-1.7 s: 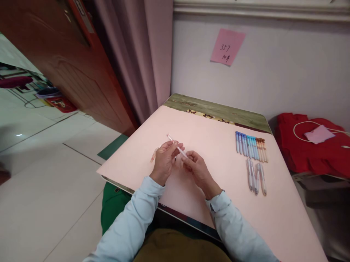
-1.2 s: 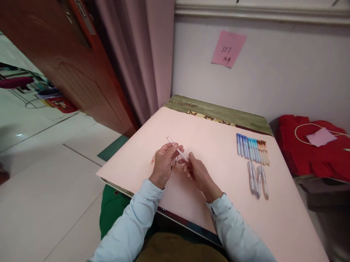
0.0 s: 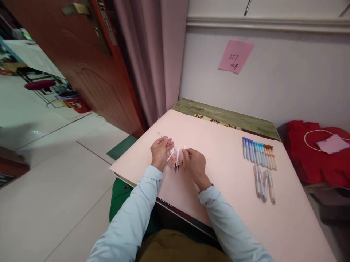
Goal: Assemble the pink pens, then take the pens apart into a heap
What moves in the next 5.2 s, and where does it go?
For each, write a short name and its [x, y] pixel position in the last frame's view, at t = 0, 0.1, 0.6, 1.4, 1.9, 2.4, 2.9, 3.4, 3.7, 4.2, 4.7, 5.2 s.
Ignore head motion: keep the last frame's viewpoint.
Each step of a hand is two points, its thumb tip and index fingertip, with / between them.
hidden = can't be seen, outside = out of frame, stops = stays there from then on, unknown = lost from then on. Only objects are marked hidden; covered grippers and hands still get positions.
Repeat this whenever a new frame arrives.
translucent pink pen: [164, 140] [162, 140] [156, 155] hidden hidden hidden hidden hidden hidden hidden hidden hidden
translucent pink pen: [257, 181] [257, 181] [257, 181] [259, 175] [200, 166] [182, 156] [187, 150] [188, 149] [188, 149] [187, 149] [181, 146] [171, 143]
left hand: [168, 137]/[166, 138] [166, 136]/[164, 138] [158, 155]/[156, 158] [160, 154]/[156, 155] [190, 156]/[192, 155] [182, 151]/[186, 151] [188, 145]/[187, 147] [189, 144]/[188, 145] [189, 145]/[187, 146] [189, 145]/[187, 146] [180, 140]/[179, 141] [174, 138]/[172, 140]
right hand: [184, 150]/[182, 155] [187, 152]/[184, 156] [196, 158]/[194, 161] [258, 184]/[264, 187] [204, 168]/[203, 173] [186, 162]/[182, 168] [196, 152]/[186, 165] [193, 156]/[192, 162] [194, 155]/[190, 163] [195, 157]/[190, 162] [194, 159]/[195, 165] [185, 152]/[185, 160]

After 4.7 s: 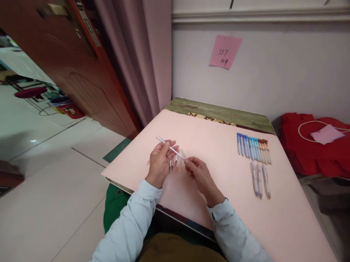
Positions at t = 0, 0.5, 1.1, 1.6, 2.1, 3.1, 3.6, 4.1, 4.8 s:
translucent pink pen: [170, 147] [162, 145] [151, 134] [156, 157] hidden hidden hidden hidden hidden
translucent pink pen: [254, 179] [254, 179] [254, 179] [254, 179] [254, 171] [218, 162] [179, 154] [179, 152] [180, 151]
left hand: [169, 141]/[169, 142] [165, 139]/[163, 142] [158, 137]/[156, 138] [159, 159]/[156, 163] [163, 154]/[159, 160] [175, 156]/[175, 158] [179, 149]/[183, 147] [180, 146]/[180, 149] [182, 147]/[180, 147]
right hand: [185, 159]/[187, 165] [177, 153]/[178, 160] [171, 155]/[172, 160] [207, 159]/[210, 164] [250, 177]/[257, 180] [217, 162]/[218, 166] [184, 158]/[180, 165] [182, 159]/[180, 164] [186, 158]/[186, 160]

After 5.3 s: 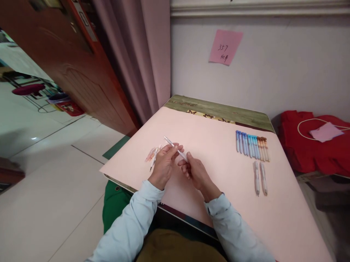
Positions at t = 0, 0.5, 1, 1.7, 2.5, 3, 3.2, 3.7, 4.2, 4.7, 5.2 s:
translucent pink pen: [176, 148] [147, 139] [165, 143] [161, 151] hidden hidden hidden hidden hidden hidden hidden
translucent pink pen: [256, 178] [256, 178] [256, 178] [256, 178] [256, 178] [256, 178] [256, 178] [256, 178] [251, 165] [173, 147] [170, 142]
left hand: [178, 146]/[177, 145] [152, 135]/[151, 137] [169, 140]/[168, 141] [164, 150]/[161, 153] [112, 146]/[121, 147] [159, 143]/[161, 142] [155, 142]/[160, 146] [145, 137]/[152, 141] [150, 130]/[151, 131] [172, 142]/[175, 145] [171, 139]/[171, 140]
right hand: [186, 153]/[180, 163] [188, 156]/[188, 164] [181, 157]/[179, 160] [178, 160]/[183, 169] [161, 180]/[162, 185] [208, 152]/[207, 151] [214, 148]/[212, 148] [226, 143]/[227, 145] [247, 161]/[249, 164] [177, 152]/[174, 159] [176, 145]/[170, 156]

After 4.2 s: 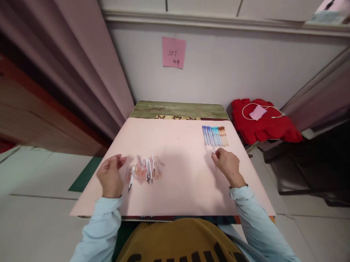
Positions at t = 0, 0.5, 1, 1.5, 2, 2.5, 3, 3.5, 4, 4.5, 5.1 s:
translucent pink pen: [215, 156] [147, 167] [143, 163] [143, 161] [143, 162] [131, 162] [133, 168] hidden hidden hidden hidden
translucent pink pen: [226, 162] [226, 162] [226, 162] [226, 162] [226, 162] [226, 162] [226, 162] [226, 162] [226, 162] [225, 158] [184, 160]
left hand: [119, 155]/[121, 155] [145, 163]/[149, 162] [143, 160]/[144, 159] [145, 158]/[144, 159] [144, 159]/[144, 159] [131, 157]/[130, 158] [137, 170]/[134, 174] [137, 170]/[135, 174] [126, 175]/[126, 177] [124, 169]/[125, 171] [151, 150]/[155, 149]
right hand: [212, 153]/[214, 155] [152, 170]/[150, 177] [149, 164]/[147, 174] [151, 164]/[154, 172] [152, 169]/[156, 169] [159, 166]/[161, 171] [153, 170]/[160, 174] [171, 148]/[171, 149] [143, 154]/[142, 155] [220, 155]/[231, 156] [183, 159]/[185, 163]

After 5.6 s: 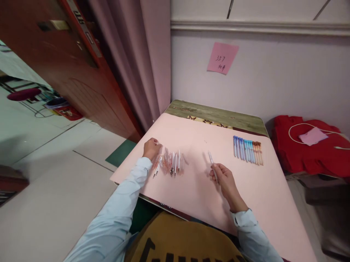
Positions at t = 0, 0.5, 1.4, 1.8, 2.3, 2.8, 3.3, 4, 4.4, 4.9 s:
translucent pink pen: [213, 167] [203, 168] [179, 152] [181, 152] [179, 150] [177, 151] [159, 147] [165, 149] [152, 156] hidden
left hand: [160, 145]/[158, 143] [163, 145]/[163, 145] [181, 151]/[181, 152] [181, 150]/[180, 149] [180, 149]/[179, 149] [178, 149]/[176, 148] [159, 144]/[158, 144] [168, 147]/[167, 146] [156, 157]/[153, 159] [154, 158]/[154, 157]
right hand: [213, 164]/[212, 170] [204, 166]/[202, 170] [182, 161]/[183, 168] [184, 160]/[187, 161] [190, 152]/[182, 163] [182, 159]/[183, 162] [182, 162]/[181, 168] [174, 160]/[175, 164] [175, 158]/[179, 167] [188, 158]/[190, 168]

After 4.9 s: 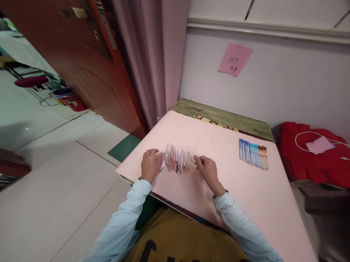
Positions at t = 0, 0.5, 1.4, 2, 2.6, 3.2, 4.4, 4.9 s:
left hand: [161, 154]/[160, 153] [163, 158]/[162, 152] [168, 155]/[166, 144] [169, 154]/[165, 143] [177, 156]/[178, 147] [172, 149]/[175, 144] [227, 163]/[226, 164] [241, 144]/[239, 145]
right hand: [195, 156]/[196, 166] [225, 162]/[223, 172] [217, 167]/[219, 176] [217, 166]/[218, 172] [182, 155]/[184, 149] [191, 154]/[191, 148] [244, 152]/[247, 156] [263, 148]/[269, 154]

